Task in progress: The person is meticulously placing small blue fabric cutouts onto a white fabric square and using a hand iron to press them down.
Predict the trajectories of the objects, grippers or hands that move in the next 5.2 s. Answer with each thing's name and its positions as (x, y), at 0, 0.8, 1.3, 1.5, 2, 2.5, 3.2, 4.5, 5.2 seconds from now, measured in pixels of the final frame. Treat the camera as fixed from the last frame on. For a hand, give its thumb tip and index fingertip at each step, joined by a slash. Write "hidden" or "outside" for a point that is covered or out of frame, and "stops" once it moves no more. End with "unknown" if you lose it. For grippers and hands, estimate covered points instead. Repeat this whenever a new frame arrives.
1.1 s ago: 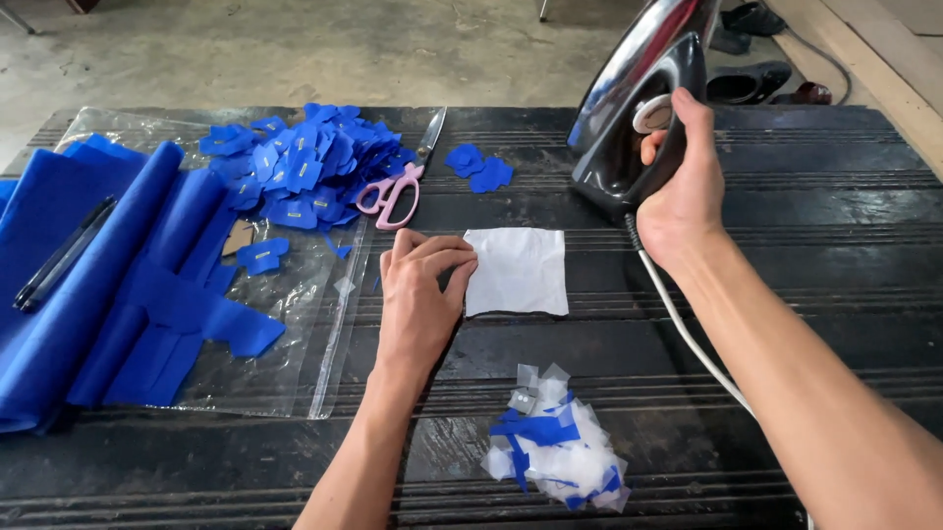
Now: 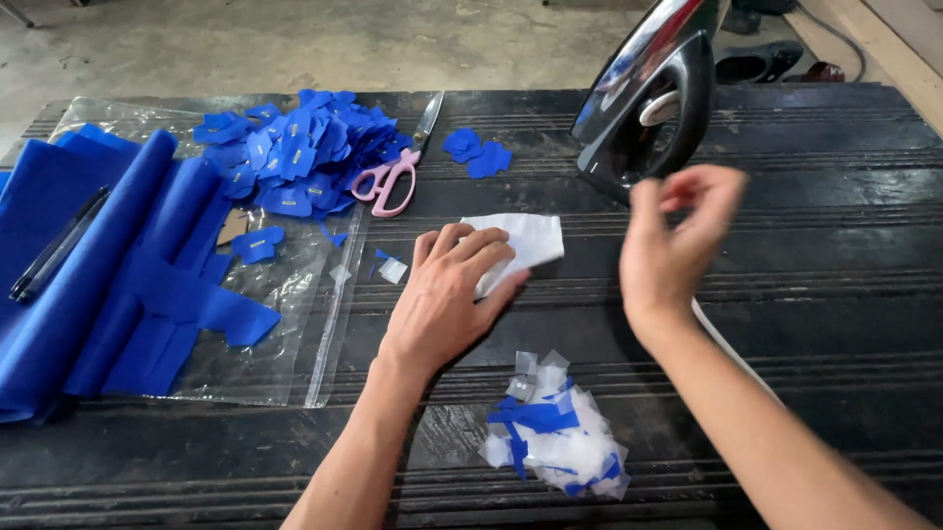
white fabric square: (513, 247) (469, 203) (457, 208) (445, 203) stops
small clear transfer film piece: hidden (515, 256) (515, 256) (515, 256) (515, 256) (516, 261) (534, 258) (522, 351) (522, 351)
left hand: (521, 279)/(514, 258) (474, 233)/(476, 223) (451, 256)/(459, 225) (453, 259)/(460, 223) (505, 273)/(504, 241) (508, 275)/(507, 247) (508, 281)/(512, 248) (510, 265)/(506, 226) (506, 250)/(495, 207)
right hand: (648, 189)/(676, 186) (536, 270)/(530, 269) (536, 272)/(525, 268) (535, 270)/(524, 267) (529, 256)/(526, 245) (520, 266)/(526, 255) (542, 256)/(543, 258) (514, 245)/(521, 208) (523, 251)/(531, 211)

